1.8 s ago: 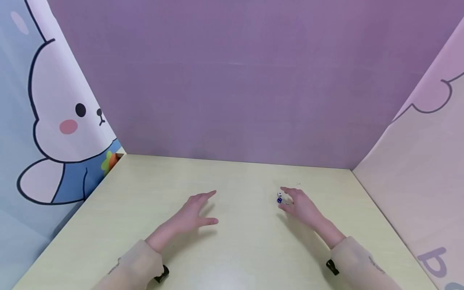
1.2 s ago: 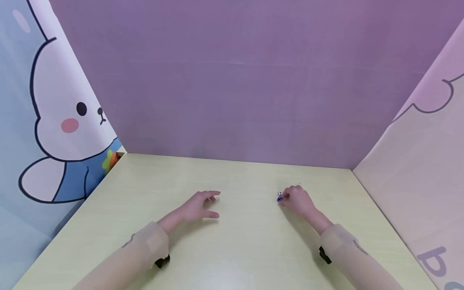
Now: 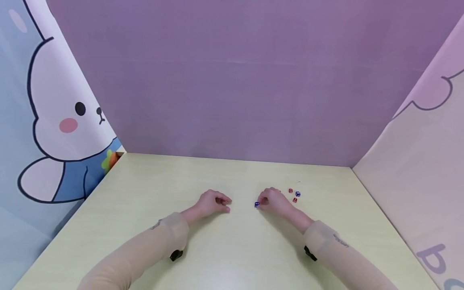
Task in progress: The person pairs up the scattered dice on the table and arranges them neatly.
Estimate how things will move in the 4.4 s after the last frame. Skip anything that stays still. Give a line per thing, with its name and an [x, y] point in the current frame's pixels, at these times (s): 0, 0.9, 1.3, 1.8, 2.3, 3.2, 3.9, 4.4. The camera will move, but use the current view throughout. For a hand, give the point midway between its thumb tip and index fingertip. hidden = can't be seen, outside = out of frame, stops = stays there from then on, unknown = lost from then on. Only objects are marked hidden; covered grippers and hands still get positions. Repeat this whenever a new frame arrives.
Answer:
blue die: [257, 205] [236, 205] [231, 204] stops
right hand: [256, 206] [236, 208] [231, 207] [232, 206] [255, 194] [296, 185] [298, 194] [299, 197]

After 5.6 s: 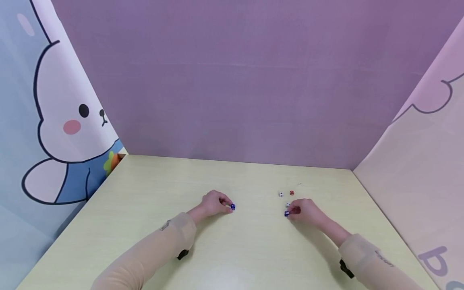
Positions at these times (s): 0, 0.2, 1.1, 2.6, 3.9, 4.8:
blue die: [286, 214] [282, 214] [255, 211] [237, 207] stops
right hand: [288, 216] [282, 216] [255, 213] [238, 209] [285, 198] [287, 207]

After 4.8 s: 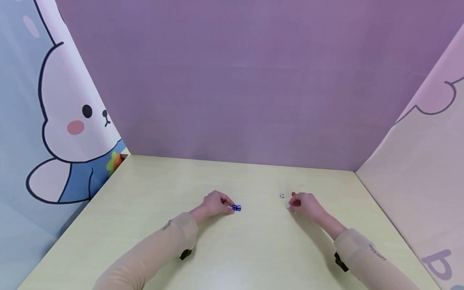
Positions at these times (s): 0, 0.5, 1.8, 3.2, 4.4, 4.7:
white die: [288, 206] [283, 207] [256, 219] [233, 216] stops
right hand: [288, 208] [283, 209] [255, 221] [232, 218] [254, 207] [266, 201]

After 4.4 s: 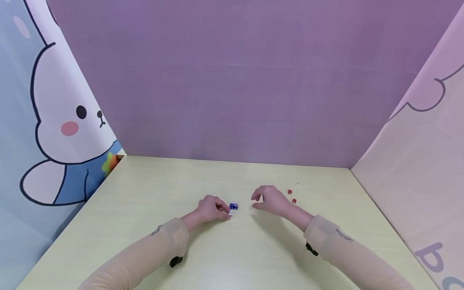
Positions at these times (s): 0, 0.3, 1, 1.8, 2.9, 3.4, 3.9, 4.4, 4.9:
white die: hidden hidden [278, 193] [277, 194] [267, 204] [263, 208] [256, 210] [250, 212] [241, 214]
right hand: [251, 204] [263, 198] [277, 193] [277, 196] [268, 205] [262, 210] [256, 213] [249, 215] [240, 217]

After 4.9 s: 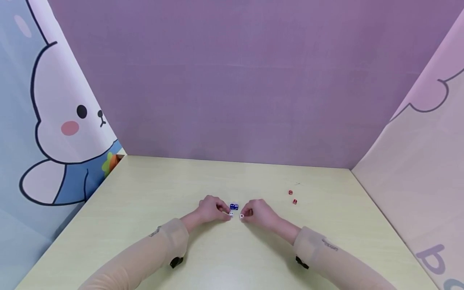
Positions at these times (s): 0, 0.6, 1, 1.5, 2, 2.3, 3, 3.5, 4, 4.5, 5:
red die: [295, 201] [295, 201] [295, 201] [295, 201] [295, 201] [295, 202] [295, 202] [295, 202] [293, 203] [287, 206] [281, 210]
right hand: [240, 219] [235, 217] [234, 216] [236, 214] [253, 205] [267, 199] [290, 198] [294, 201] [293, 204] [287, 207] [281, 211]

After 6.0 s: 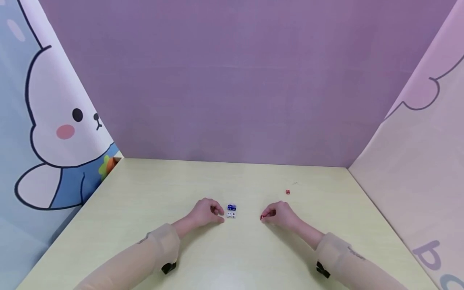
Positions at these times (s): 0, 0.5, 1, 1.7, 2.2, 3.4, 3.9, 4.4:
red die: [262, 217] [246, 222] [235, 225] [229, 224] stops
right hand: [261, 221] [245, 225] [234, 227] [227, 226] [230, 224] [276, 196] [287, 192] [288, 193]

